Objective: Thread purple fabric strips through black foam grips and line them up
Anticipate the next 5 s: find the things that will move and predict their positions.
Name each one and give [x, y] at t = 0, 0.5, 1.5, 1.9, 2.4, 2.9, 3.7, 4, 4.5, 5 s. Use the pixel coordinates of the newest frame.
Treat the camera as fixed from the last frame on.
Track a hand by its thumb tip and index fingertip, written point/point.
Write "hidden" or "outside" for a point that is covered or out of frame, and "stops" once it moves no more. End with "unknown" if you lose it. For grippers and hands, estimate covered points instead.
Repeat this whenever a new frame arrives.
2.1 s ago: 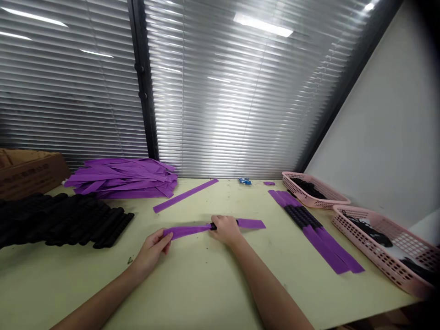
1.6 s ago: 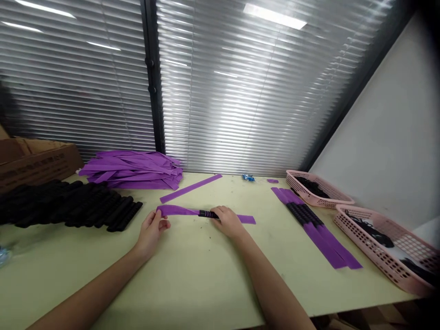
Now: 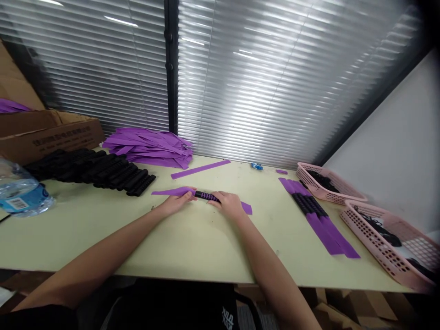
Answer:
left hand: [193, 191]/[195, 190] [187, 185]/[189, 187] [170, 177]/[181, 179] [162, 173]/[186, 183] [150, 167]/[162, 167] [192, 204]/[194, 188] [192, 201]/[195, 197] [191, 201]/[195, 197] [149, 167]/[156, 167] unknown
right hand: [208, 201]/[211, 196] [210, 199]/[214, 195] [254, 183]/[248, 189] [244, 184]/[241, 188] [217, 196]/[217, 186] [222, 203]/[219, 198] [214, 203]/[214, 198] [217, 202]/[218, 195] [268, 182]/[257, 178] [233, 188]/[234, 182]

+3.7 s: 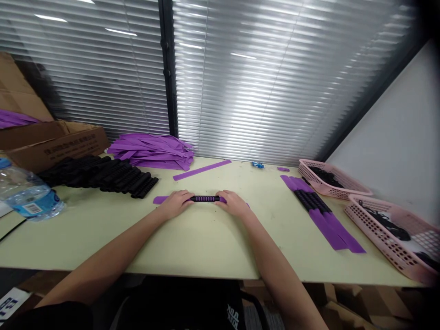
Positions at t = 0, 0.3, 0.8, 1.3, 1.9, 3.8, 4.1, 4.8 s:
purple strip threaded through black foam grip: [205, 198] [205, 201] [203, 200] [203, 200] [203, 200] [215, 192] [217, 190] [218, 187]
left hand: [194, 202]/[197, 198] [193, 202]/[196, 197] [151, 170]/[158, 170] unknown
right hand: [216, 202]/[215, 198] [218, 202]/[220, 195] [267, 180]/[258, 176] [233, 187]/[235, 181] [214, 204]/[212, 198] [226, 199]/[224, 196] [226, 199]/[225, 195] [276, 182]/[272, 180]

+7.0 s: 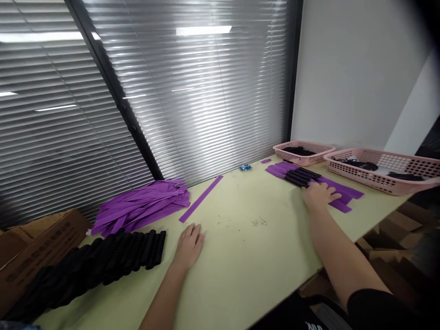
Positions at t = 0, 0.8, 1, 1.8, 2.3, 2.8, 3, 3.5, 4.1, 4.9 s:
purple fabric strip: [201, 198] [201, 198] [206, 198] [218, 206] stops
left hand: [202, 235]/[200, 226] [194, 232]/[189, 223] [197, 233]/[195, 224] [238, 267]/[236, 241] [237, 268]/[235, 238] [235, 262]/[233, 237] [236, 263]/[234, 236] [236, 260]/[234, 235] [235, 259]/[233, 236] [231, 253]/[228, 235]
right hand: [305, 187]/[311, 186] [279, 186]/[282, 180] [261, 191]/[262, 184] [227, 231]/[220, 226] [228, 230]/[220, 225] [227, 227]/[220, 221] stops

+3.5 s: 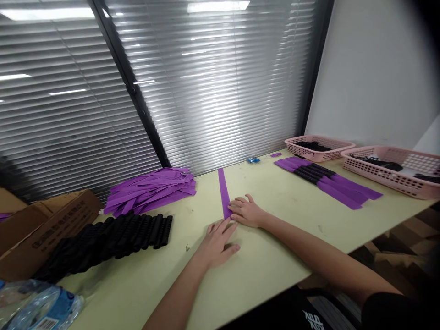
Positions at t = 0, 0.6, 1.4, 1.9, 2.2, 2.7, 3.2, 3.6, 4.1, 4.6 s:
purple fabric strip: [224, 194] [225, 194] [225, 195] [225, 195] [225, 197] [223, 194] [225, 190] [233, 189] [240, 190] [246, 178]
left hand: [239, 248]/[239, 225] [239, 247]/[238, 225] [235, 241]/[233, 224] [236, 242]/[234, 223] [235, 241]/[237, 231] [235, 239]/[233, 222] [235, 238]/[232, 216] stops
right hand: [232, 216]/[227, 209] [232, 214]/[228, 211] [232, 216]/[228, 210] [232, 216]/[228, 214] [235, 221]/[230, 216] [235, 221]/[229, 216] [240, 201]/[232, 198] [252, 190]/[246, 186] [259, 183]/[259, 172] [263, 183]/[269, 172]

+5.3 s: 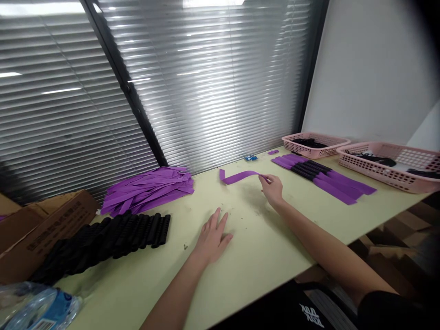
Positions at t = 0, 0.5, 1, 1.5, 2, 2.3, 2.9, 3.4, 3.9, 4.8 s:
purple fabric strip: [239, 176] [241, 187] [233, 186] [231, 191] [230, 187] [230, 187] [229, 185] [229, 185] [228, 187] [227, 189]
right hand: [260, 175]/[260, 176] [259, 183]/[258, 184] [242, 203]/[239, 205] [243, 204]/[241, 205] [245, 199]/[240, 197] [243, 195]/[238, 194] [242, 194]/[238, 194] [241, 196]/[237, 196] [241, 205]/[239, 206] [237, 210]/[234, 208]

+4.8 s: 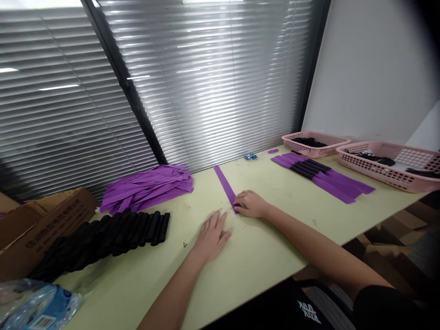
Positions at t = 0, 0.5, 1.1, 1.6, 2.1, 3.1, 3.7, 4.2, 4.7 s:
black foam grip: [165, 227] [165, 227] [165, 227] [165, 227] [165, 227] [165, 227] [165, 227] [164, 226] [188, 219]

